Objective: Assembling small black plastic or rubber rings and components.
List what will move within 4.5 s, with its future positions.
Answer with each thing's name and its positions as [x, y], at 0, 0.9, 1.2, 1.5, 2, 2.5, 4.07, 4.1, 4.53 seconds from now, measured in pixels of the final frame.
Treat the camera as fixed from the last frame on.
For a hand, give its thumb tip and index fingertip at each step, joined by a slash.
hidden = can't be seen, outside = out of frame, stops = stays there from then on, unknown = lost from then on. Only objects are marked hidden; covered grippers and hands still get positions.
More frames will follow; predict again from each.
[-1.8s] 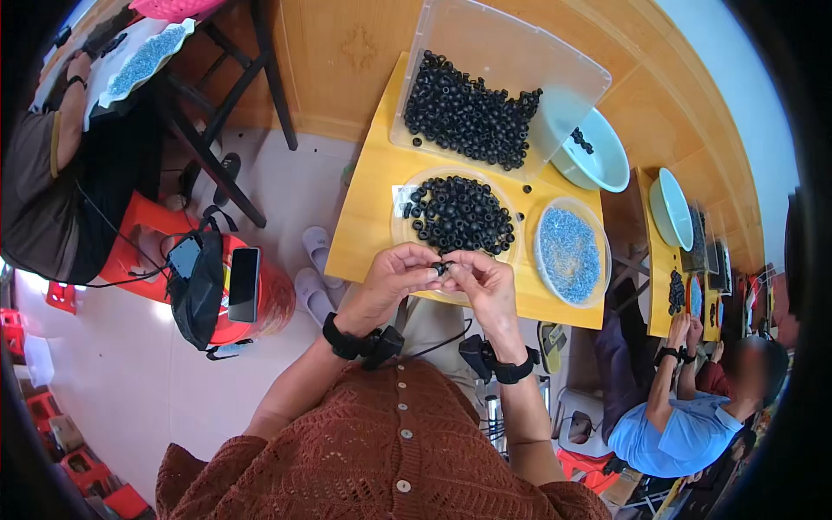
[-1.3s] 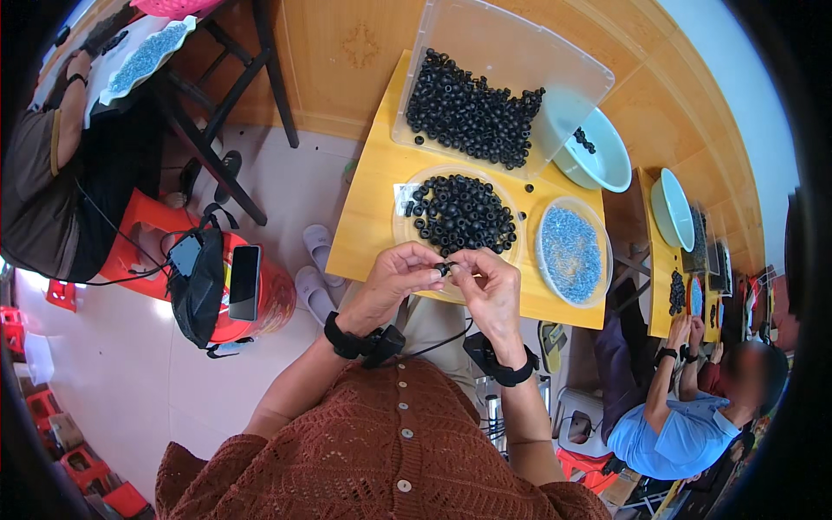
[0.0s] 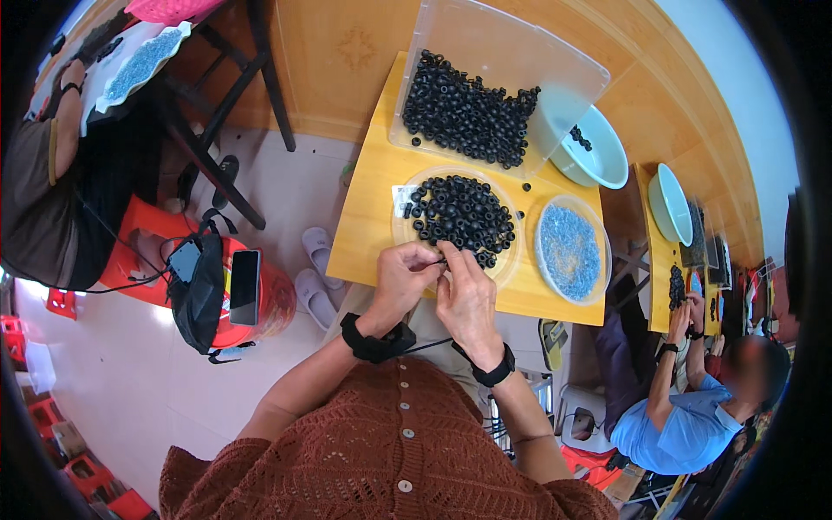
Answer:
black plastic ring: [520, 214] [520, 214] [520, 214] [520, 214] [520, 214] [522, 215] [431, 269] [430, 269] [436, 274]
left hand: [441, 265]/[441, 260] [434, 268]/[438, 262] [439, 275]/[445, 279] [440, 271]/[449, 273] [420, 257]/[426, 254] [419, 259]/[425, 256] [425, 272]/[426, 265] [424, 271]/[425, 265] unknown
right hand: [450, 277]/[444, 244] [441, 280]/[449, 260] [442, 284]/[448, 267] [453, 279]/[458, 262] [600, 166]/[601, 156] [528, 221]/[520, 211] [472, 280]/[484, 285] [472, 280]/[483, 286] [481, 289]/[482, 281]

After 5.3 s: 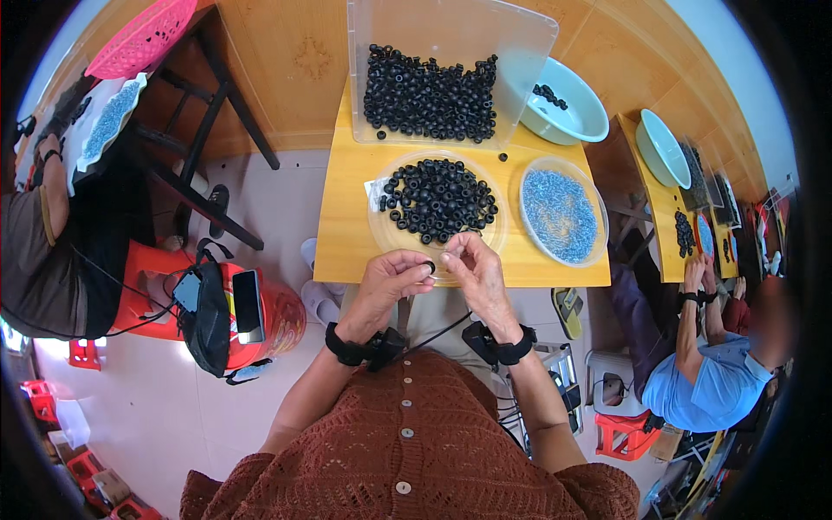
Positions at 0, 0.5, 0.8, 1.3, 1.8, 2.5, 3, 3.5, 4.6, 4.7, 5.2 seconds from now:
black plastic ring: hidden hidden hidden hidden hidden hidden [478, 235] [463, 226] [430, 259] stops
small translucent blue pin: [446, 255] [435, 265] [434, 268] [437, 273] [439, 273] hidden hidden hidden hidden hidden hidden
right hand: [445, 255]/[449, 251] [436, 265]/[441, 260] [436, 270]/[443, 266] [440, 277]/[446, 271] [441, 280]/[448, 272] [488, 233]/[489, 232] [483, 233]/[483, 230] [465, 229]/[465, 222] [442, 260]/[432, 247] stops

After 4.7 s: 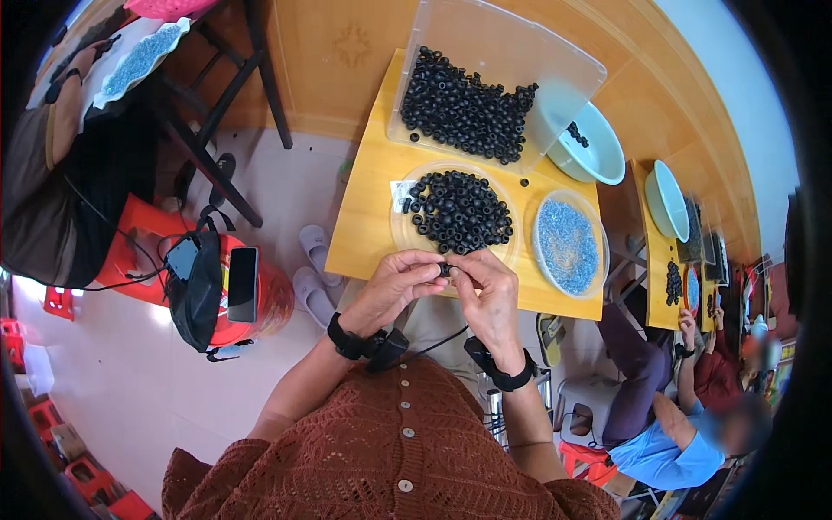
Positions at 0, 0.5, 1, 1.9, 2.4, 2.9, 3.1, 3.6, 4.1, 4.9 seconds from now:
black plastic ring: [443, 269] [444, 270] [446, 262] [442, 264] [441, 268] [440, 271] [445, 283] [442, 290] hidden hidden
black plastic ring: [449, 269] [448, 270] [449, 263] [446, 264] [443, 268] [443, 271] [448, 283] [445, 291] hidden hidden
left hand: [431, 267]/[440, 258] [438, 270]/[445, 262] [440, 262]/[443, 252] [432, 263]/[441, 256] [439, 266]/[443, 261] [432, 266]/[438, 260] [438, 278]/[439, 265] [439, 288]/[436, 271] [457, 280]/[463, 279] [407, 248]/[417, 255]
right hand: [460, 272]/[453, 257] [460, 272]/[455, 261] [459, 262]/[452, 256] [458, 263]/[450, 256] [453, 268]/[447, 263] [451, 273]/[446, 265] [453, 287]/[447, 266] [444, 301]/[433, 283] [431, 313]/[431, 299] [556, 213]/[552, 203]

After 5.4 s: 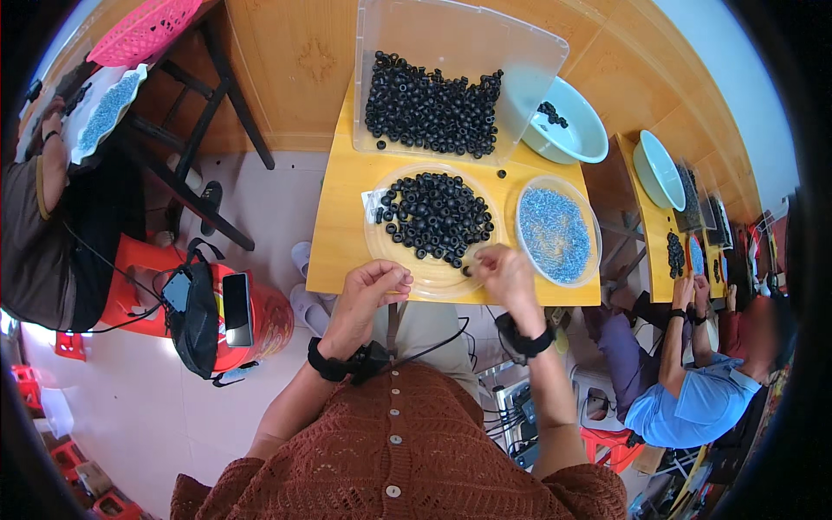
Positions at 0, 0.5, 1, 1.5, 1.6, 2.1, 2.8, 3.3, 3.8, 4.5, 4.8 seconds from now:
black plastic ring: [467, 270] [436, 287] [420, 295] [423, 295] hidden hidden hidden hidden hidden [411, 384] [399, 385]
small translucent blue pin: hidden hidden hidden hidden hidden hidden hidden hidden [442, 273] [426, 366] [409, 371]
left hand: [398, 270]/[407, 274] [428, 289]/[434, 284] [411, 290]/[418, 284] [415, 288]/[421, 285] [418, 287]/[423, 285] [470, 257]/[470, 260] [398, 266]/[403, 265] [373, 291]/[380, 288] [387, 321]/[392, 320] [411, 367]/[420, 367] [404, 371]/[411, 373]
right hand: [482, 264]/[480, 254] [439, 293]/[437, 278] [536, 244]/[540, 231] [532, 239]/[532, 227] [532, 242]/[533, 230] [535, 245]/[536, 234] [485, 272]/[481, 265] [446, 280]/[431, 280] [454, 271]/[449, 269] [428, 371]/[429, 364] [415, 373]/[406, 367]

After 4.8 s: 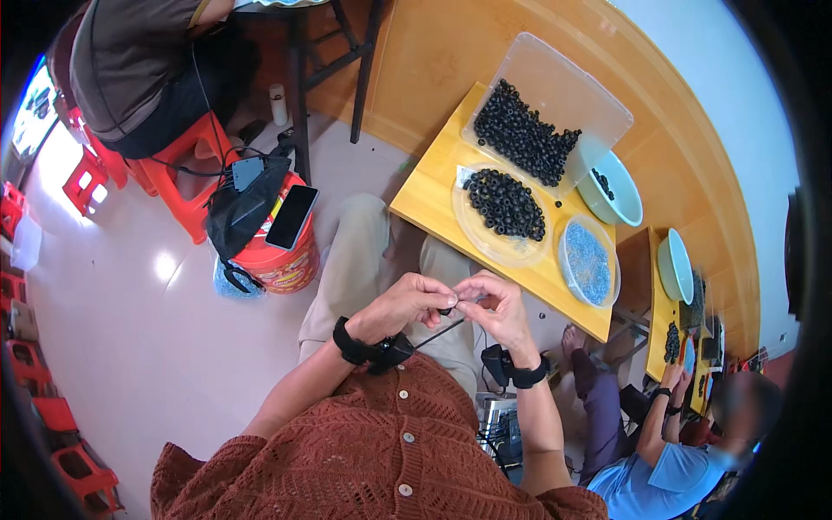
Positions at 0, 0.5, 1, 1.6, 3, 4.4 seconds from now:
black plastic ring: [445, 311] [435, 312] [433, 312] [416, 298] [447, 265] [454, 218]
small translucent blue pin: [456, 303] [447, 305] [446, 305] [428, 294] hidden hidden
left hand: [452, 301]/[456, 308] [444, 301]/[448, 309] [443, 301]/[443, 310] [420, 287]/[428, 294] [447, 253]/[455, 254] [446, 214]/[455, 212]
right hand: [461, 307]/[456, 296] [451, 310]/[450, 296] [447, 311]/[446, 297] [439, 297]/[440, 288] [473, 272]/[476, 264] [497, 210]/[496, 207]

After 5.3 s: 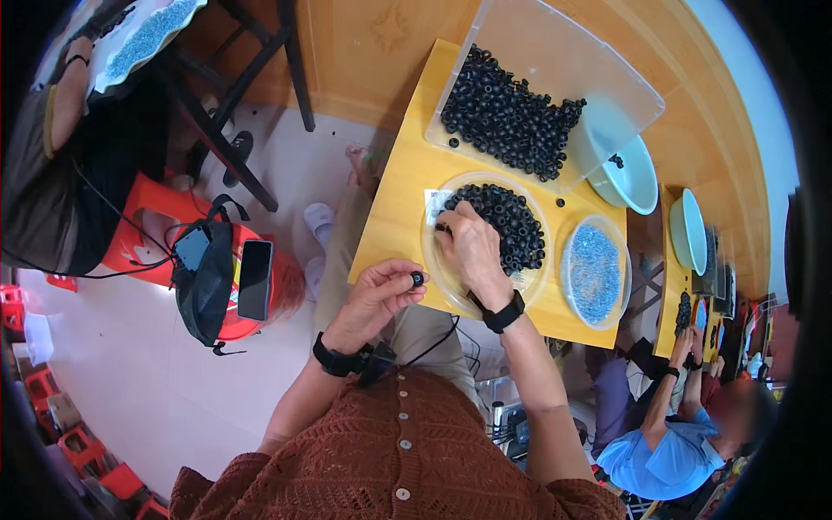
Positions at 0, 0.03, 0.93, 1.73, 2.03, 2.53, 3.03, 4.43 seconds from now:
black plastic ring: [417, 278] [418, 278] [443, 272] [473, 277] [472, 275] [470, 278] [470, 269] hidden
black plastic ring: [442, 227] [442, 227] [481, 253] [484, 274] [477, 275] [474, 278] [473, 271] hidden
left hand: [406, 279]/[415, 268] [407, 279]/[416, 268] [431, 270]/[442, 260] [464, 277]/[471, 264] [461, 278]/[467, 263] [464, 282]/[465, 271] [464, 279]/[465, 270] [467, 311]/[472, 302]
right hand: [447, 234]/[446, 227] [445, 233]/[444, 226] [486, 255]/[476, 236] [491, 280]/[488, 266] [490, 280]/[486, 266] [487, 282]/[481, 269] [486, 280]/[480, 267] [477, 327]/[477, 313]

